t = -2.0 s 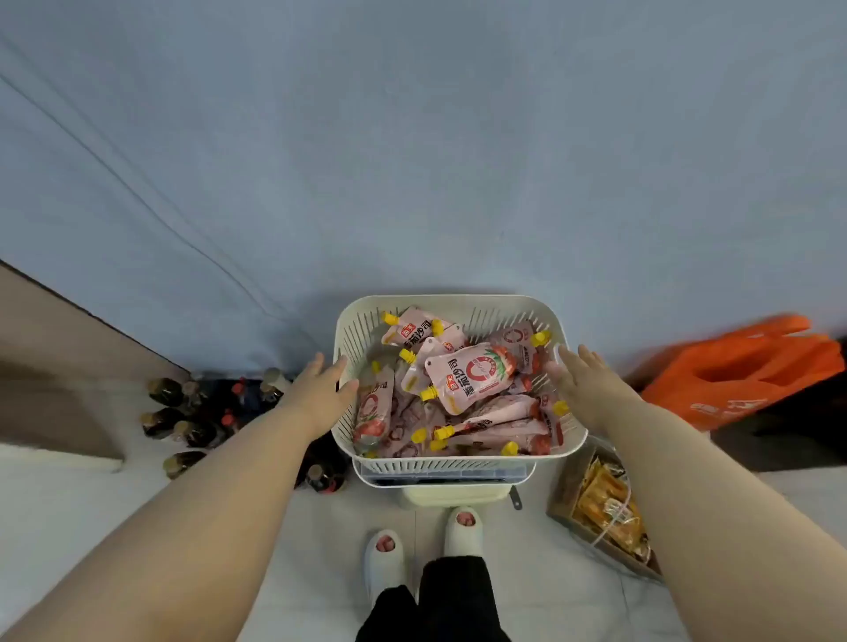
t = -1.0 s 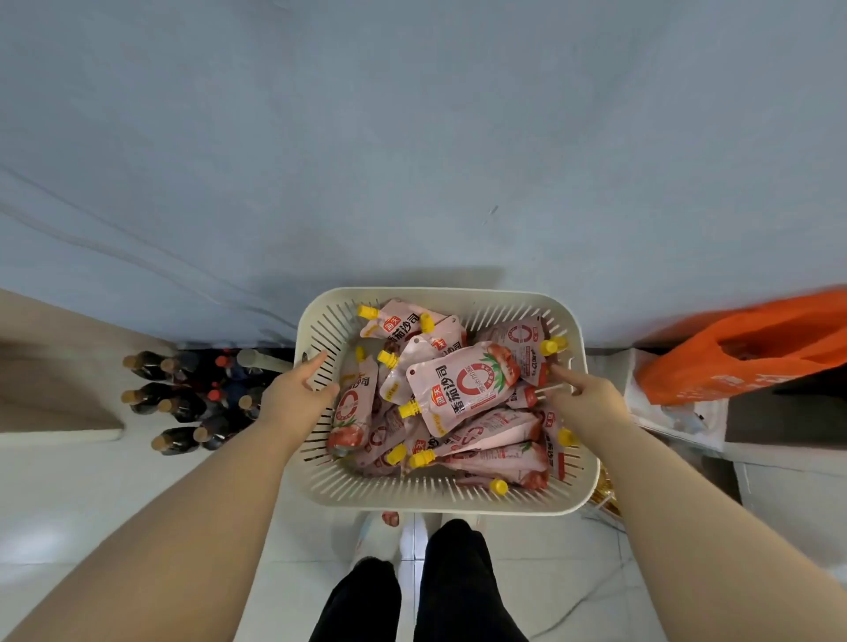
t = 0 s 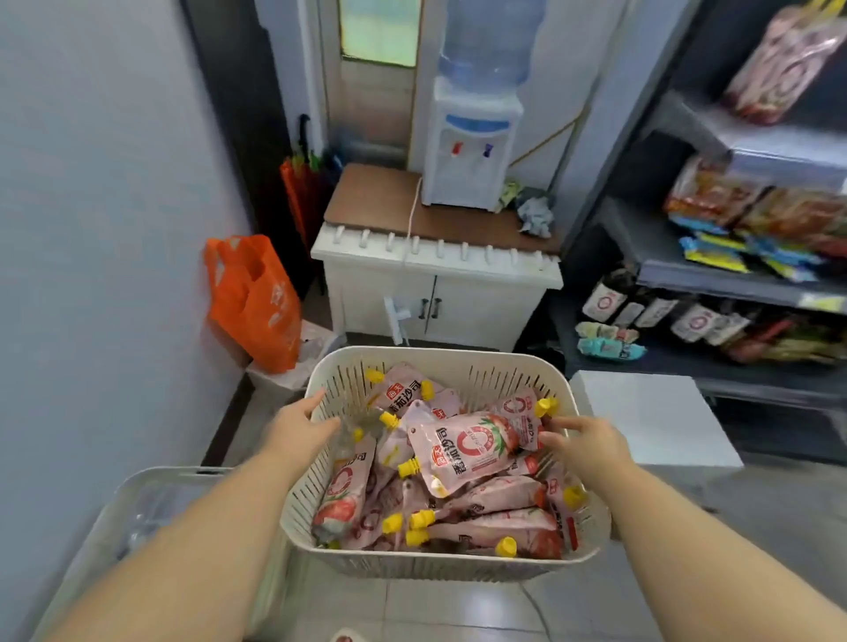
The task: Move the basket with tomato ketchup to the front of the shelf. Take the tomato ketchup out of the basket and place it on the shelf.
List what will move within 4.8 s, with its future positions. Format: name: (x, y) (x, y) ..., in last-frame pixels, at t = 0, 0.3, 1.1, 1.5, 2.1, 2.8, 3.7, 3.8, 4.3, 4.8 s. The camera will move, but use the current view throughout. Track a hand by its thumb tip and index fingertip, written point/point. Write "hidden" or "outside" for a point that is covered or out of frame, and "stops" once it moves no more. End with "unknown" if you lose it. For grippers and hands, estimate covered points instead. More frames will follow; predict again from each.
white plastic basket: (445, 463) (589, 451) (763, 395) (747, 372) (728, 374) stops
pink ketchup pouch: (462, 447) (462, 447) (462, 447) (462, 447) (462, 447) (696, 382) (710, 367) (707, 371) (615, 384) (614, 389)
pink ketchup pouch: (404, 434) (404, 434) (404, 434) (404, 434) (404, 434) (404, 434) (404, 434) (404, 434) (404, 434) (635, 401)
left hand: (341, 421)/(325, 388) (485, 371)/(478, 339) (648, 327)/(640, 297) (649, 337)/(631, 310) (655, 363)/(634, 341) (734, 373)/(716, 378) (743, 327)/(726, 327) (737, 328)/(725, 330) (687, 328)/(676, 331) (687, 331)/(665, 333)
right hand: (534, 434)/(548, 421) (720, 433)/(727, 432) outside (831, 348)/(835, 345) (804, 369)/(794, 363) (804, 368)/(790, 367) (791, 389)/(776, 376) (782, 379)/(763, 366) (724, 369)/(706, 359) (702, 360)/(691, 362)

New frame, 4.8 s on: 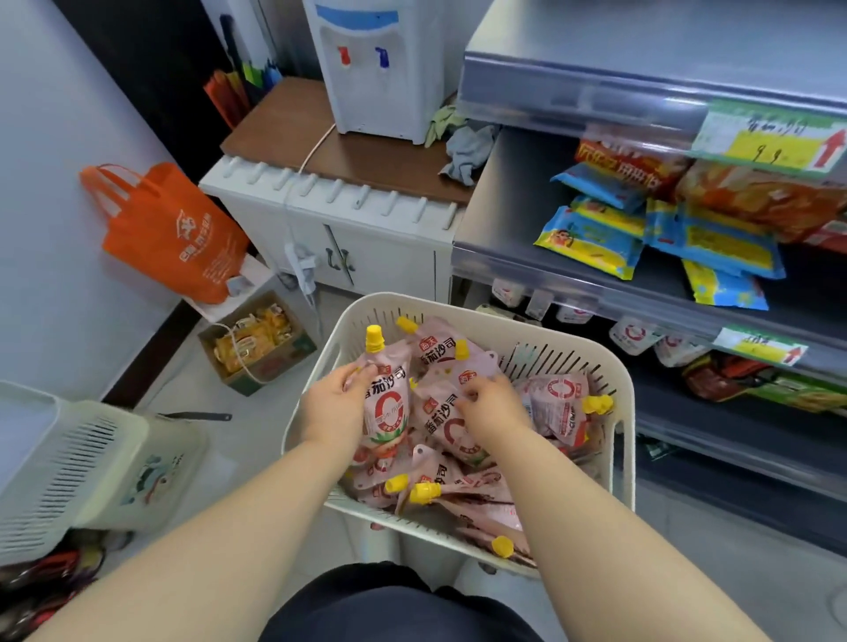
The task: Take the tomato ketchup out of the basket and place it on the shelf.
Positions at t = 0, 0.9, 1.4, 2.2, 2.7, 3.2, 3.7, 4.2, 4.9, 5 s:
pink ketchup pouch: (384, 404) (425, 397) (398, 402) (426, 312) outside outside outside outside outside outside
pink ketchup pouch: (453, 418) (491, 415) (488, 420) (535, 314) (725, 361) (761, 337) (802, 310) (846, 281) outside outside
left hand: (369, 360)/(366, 355) (441, 357)/(442, 368) (393, 362)/(391, 374) (452, 247)/(463, 241) outside unknown
right hand: (462, 397)/(461, 395) (510, 365)/(515, 372) (503, 381)/(523, 398) (573, 265)/(551, 272) (811, 308)/(793, 298) unknown

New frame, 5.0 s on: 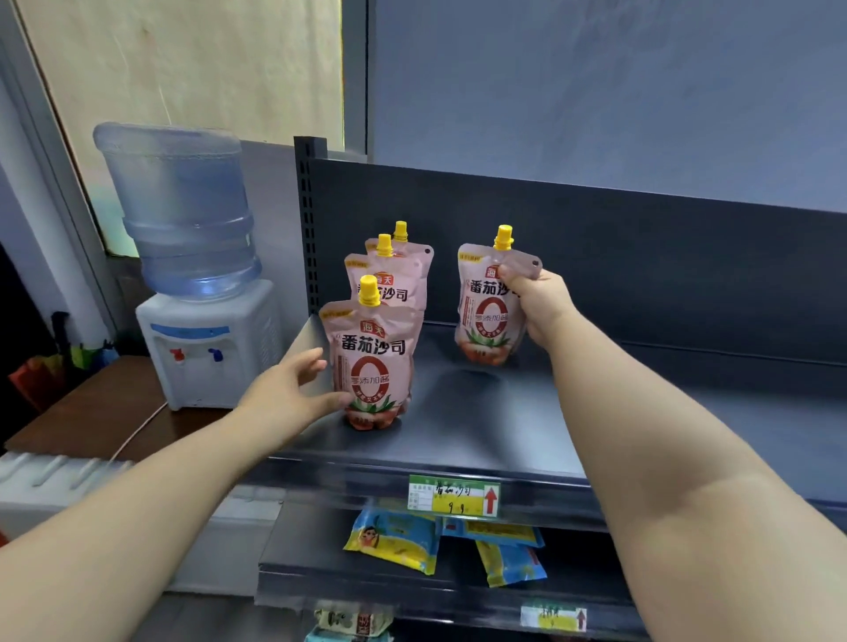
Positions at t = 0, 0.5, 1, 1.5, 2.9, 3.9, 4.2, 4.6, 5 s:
pink ketchup pouch: (492, 306) (476, 303) stops
left hand: (356, 395)/(322, 343) (339, 406)/(319, 351) (341, 407)/(326, 361) (349, 402)/(332, 359) outside outside outside outside outside
right hand: (497, 271)/(495, 272) (478, 276)/(475, 274) (477, 278)/(475, 278) (502, 300)/(528, 254) outside outside outside outside outside

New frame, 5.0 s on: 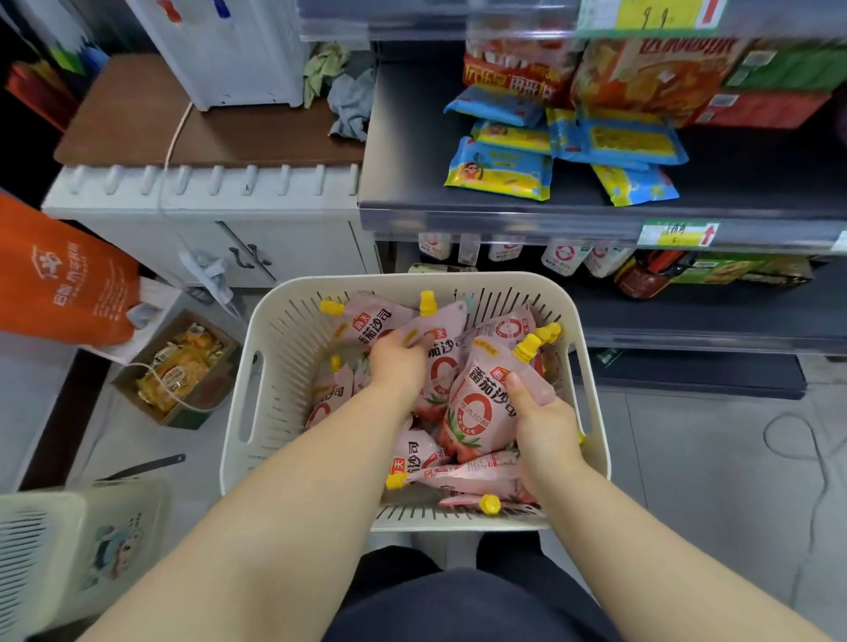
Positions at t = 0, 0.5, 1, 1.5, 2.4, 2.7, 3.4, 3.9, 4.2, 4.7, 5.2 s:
pink ketchup pouch: (484, 401) (474, 404) (478, 401) (473, 389) (750, 34) outside outside outside outside outside outside
pink ketchup pouch: (437, 357) (437, 375) (453, 356) (431, 363) (443, 120) outside outside outside outside outside outside
left hand: (430, 333)/(424, 334) (454, 338)/(459, 342) (467, 339)/(465, 341) (439, 335)/(435, 335) (501, 33)/outside outside unknown
right hand: (510, 372)/(509, 374) (498, 376)/(493, 377) (509, 374)/(504, 375) (497, 364)/(502, 374) outside unknown

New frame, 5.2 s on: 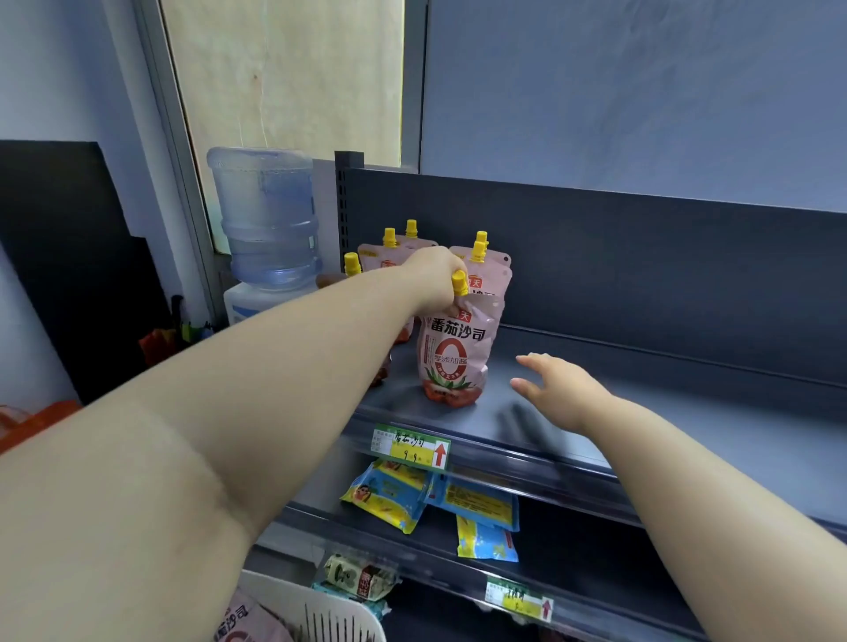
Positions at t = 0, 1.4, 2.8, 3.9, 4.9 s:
pink ketchup pouch: (457, 347) (392, 359) hidden hidden hidden
pink ketchup pouch: (245, 622) (245, 622) (240, 640) outside outside
left hand: (455, 306)/(457, 300) (264, 488)/(288, 426) (224, 620)/(206, 634) outside outside/(174, 641)
right hand: (512, 378)/(518, 351) (284, 500)/(324, 439) outside/(287, 615) outside outside

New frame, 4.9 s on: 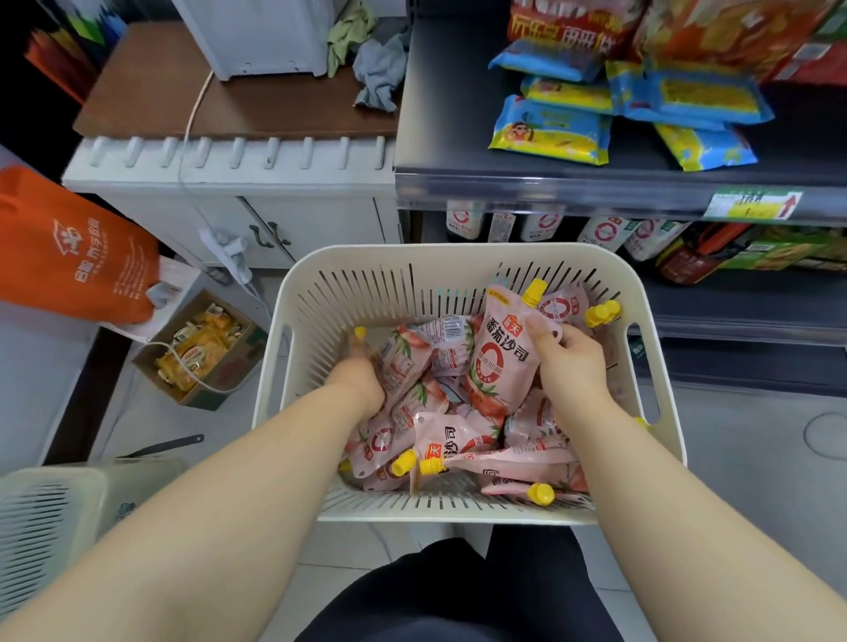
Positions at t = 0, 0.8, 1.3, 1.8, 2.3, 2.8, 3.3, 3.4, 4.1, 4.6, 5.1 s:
pink ketchup pouch: (503, 355) (498, 359) (505, 354) (496, 354) (496, 356) (506, 357) (505, 359) (498, 357) (488, 355) (500, 345) outside
pink ketchup pouch: (360, 364) (390, 414) (445, 371) (392, 406) (398, 375) (453, 354) (453, 360) (435, 347) (421, 348) (428, 345) (596, 113)
left hand: (366, 384)/(350, 330) (435, 401)/(429, 388) (460, 310)/(444, 281) (442, 370)/(434, 333) (416, 330)/(413, 334) (438, 289)/(448, 303) (465, 328)/(461, 322) (438, 314)/(433, 311) (416, 300)/(414, 310) (425, 294)/(422, 306) outside/(552, 67)
right hand: (531, 313)/(524, 342) (515, 316)/(509, 338) (518, 313)/(521, 352) (518, 317)/(504, 336) (521, 315)/(507, 331) (521, 311)/(507, 313) (494, 327)/(491, 316) (504, 325)/(497, 317) (493, 316)/(485, 320) (502, 306)/(500, 308) (799, 37)/(760, 38)

